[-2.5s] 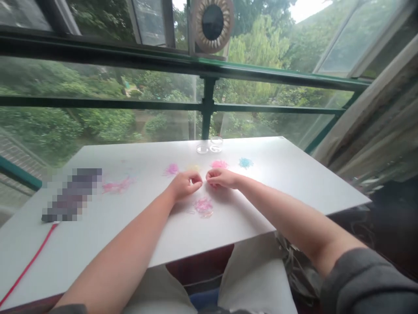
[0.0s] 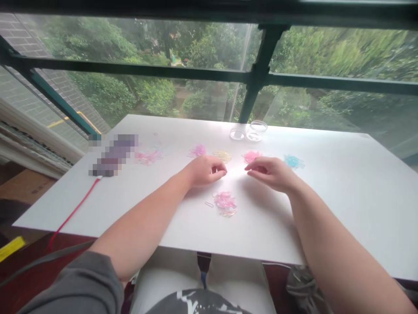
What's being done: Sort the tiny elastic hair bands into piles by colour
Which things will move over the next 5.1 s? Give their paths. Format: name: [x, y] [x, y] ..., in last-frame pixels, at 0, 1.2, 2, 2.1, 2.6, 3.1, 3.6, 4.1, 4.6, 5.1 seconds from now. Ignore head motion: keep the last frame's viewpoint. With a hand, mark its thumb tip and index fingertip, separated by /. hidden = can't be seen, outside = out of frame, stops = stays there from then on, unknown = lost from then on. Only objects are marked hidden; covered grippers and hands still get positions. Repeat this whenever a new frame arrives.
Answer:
purple-pink band: hidden [231, 182] [229, 178] [229, 176] [231, 173] [231, 173] [230, 172] [223, 165] [220, 163] [196, 155]
left hand: [223, 174]/[225, 176] [225, 185]/[228, 184] [226, 177]/[224, 181] [226, 177]/[226, 179] [228, 176]/[227, 171] [229, 175]/[229, 172] [227, 172]/[227, 174] [218, 164]/[216, 167] [217, 165]/[215, 168] [193, 157]/[193, 158]
right hand: [251, 173]/[248, 173] [238, 183]/[237, 187] [233, 180]/[233, 181] [233, 178]/[233, 180] [234, 173]/[234, 175] [233, 175]/[232, 177] [235, 176]/[234, 178] [240, 172]/[239, 176] [239, 170]/[240, 174] [237, 174]/[236, 178]

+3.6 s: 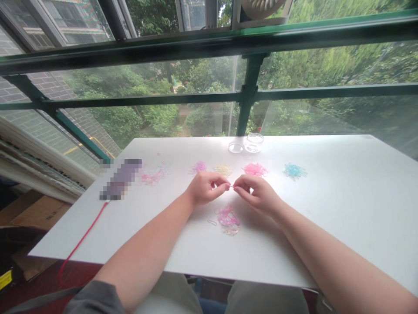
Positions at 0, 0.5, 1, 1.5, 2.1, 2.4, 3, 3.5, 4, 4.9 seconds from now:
purple-pink band: [232, 187] [224, 180] [221, 178] [198, 171] hidden hidden hidden hidden hidden hidden
left hand: [228, 187]/[229, 189] [219, 179]/[217, 183] [218, 180]/[216, 183] [195, 173]/[195, 174] [194, 164]/[197, 166] [215, 179]/[215, 182] [226, 194]/[228, 200] [226, 202]/[228, 203] [223, 201]/[226, 204] [224, 192]/[224, 194]
right hand: [237, 190]/[236, 192] [241, 186]/[241, 190] [241, 184]/[242, 187] [240, 188]/[239, 191] [240, 190]/[236, 193] [236, 203]/[228, 200] [232, 206]/[228, 208] [234, 199]/[234, 201] [237, 199]/[234, 200] [238, 203]/[238, 204]

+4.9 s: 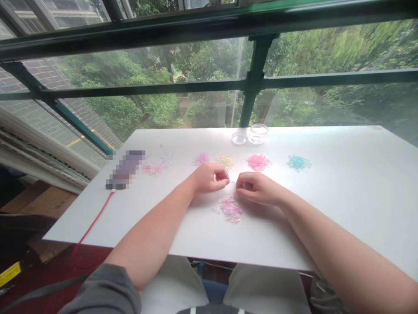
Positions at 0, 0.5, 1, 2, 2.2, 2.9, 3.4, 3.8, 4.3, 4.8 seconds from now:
light blue band: [233, 183] [233, 183] [233, 183] [232, 183] [232, 185] [235, 194] [236, 176] [236, 177] [234, 179] [233, 181]
left hand: [226, 183]/[227, 184] [229, 183]/[230, 184] [229, 184]/[230, 184] [229, 186]/[228, 186] [228, 185]/[228, 185] [230, 176]/[230, 178] [232, 177]/[233, 181] [235, 183]/[231, 184] [232, 178]/[230, 180] [231, 179]/[229, 181]
right hand: [240, 193]/[240, 194] [236, 186]/[239, 188] [237, 184]/[238, 187] [235, 186]/[237, 187] [235, 189]/[238, 191] [239, 197]/[241, 197] [236, 177]/[240, 178] [237, 178]/[240, 179] [238, 180]/[240, 181] [239, 183]/[240, 184]

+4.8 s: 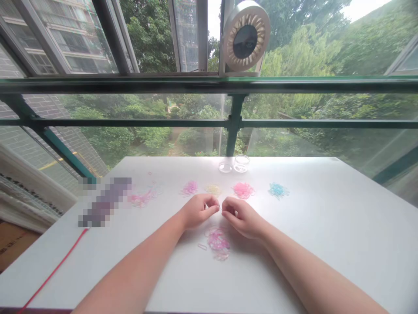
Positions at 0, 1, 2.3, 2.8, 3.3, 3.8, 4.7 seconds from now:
light blue band: [221, 211] [223, 208] [256, 192] [282, 186] hidden hidden hidden
left hand: [219, 209]/[218, 211] [219, 209]/[218, 211] [219, 204]/[218, 204] [218, 204]/[216, 205] [219, 208]/[218, 208] [215, 222]/[223, 224] [222, 227]/[224, 224]
right hand: [227, 213]/[228, 215] [228, 210]/[229, 211] [257, 193]/[258, 195] [287, 188]/[283, 187] [284, 196]/[279, 195] [233, 225]/[230, 223] [232, 245]/[229, 243]

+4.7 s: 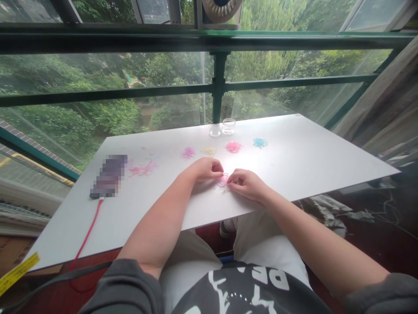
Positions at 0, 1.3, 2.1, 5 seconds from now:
pale pink band: [227, 182] [222, 169] [215, 162] [219, 161]
left hand: [221, 176]/[221, 175] [224, 173]/[220, 175] [215, 161]/[214, 162] [219, 160]/[220, 160]
right hand: [231, 185]/[228, 185] [225, 170]/[224, 172] [216, 162]/[218, 165] unknown

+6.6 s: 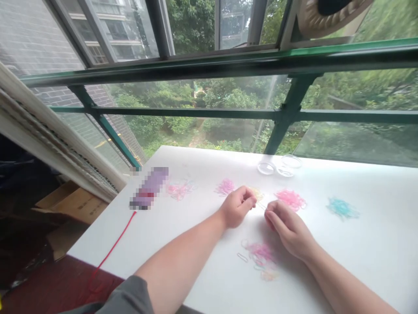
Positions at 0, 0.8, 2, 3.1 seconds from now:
pale pink band: [261, 205] [263, 207] [258, 210] [253, 202]
left hand: [257, 199]/[254, 203] [261, 211]/[262, 206] [258, 208]/[255, 208] [253, 197]/[249, 201]
right hand: [269, 212]/[270, 220] [266, 209]/[267, 214] [259, 215]/[262, 209] [266, 211]/[266, 214]

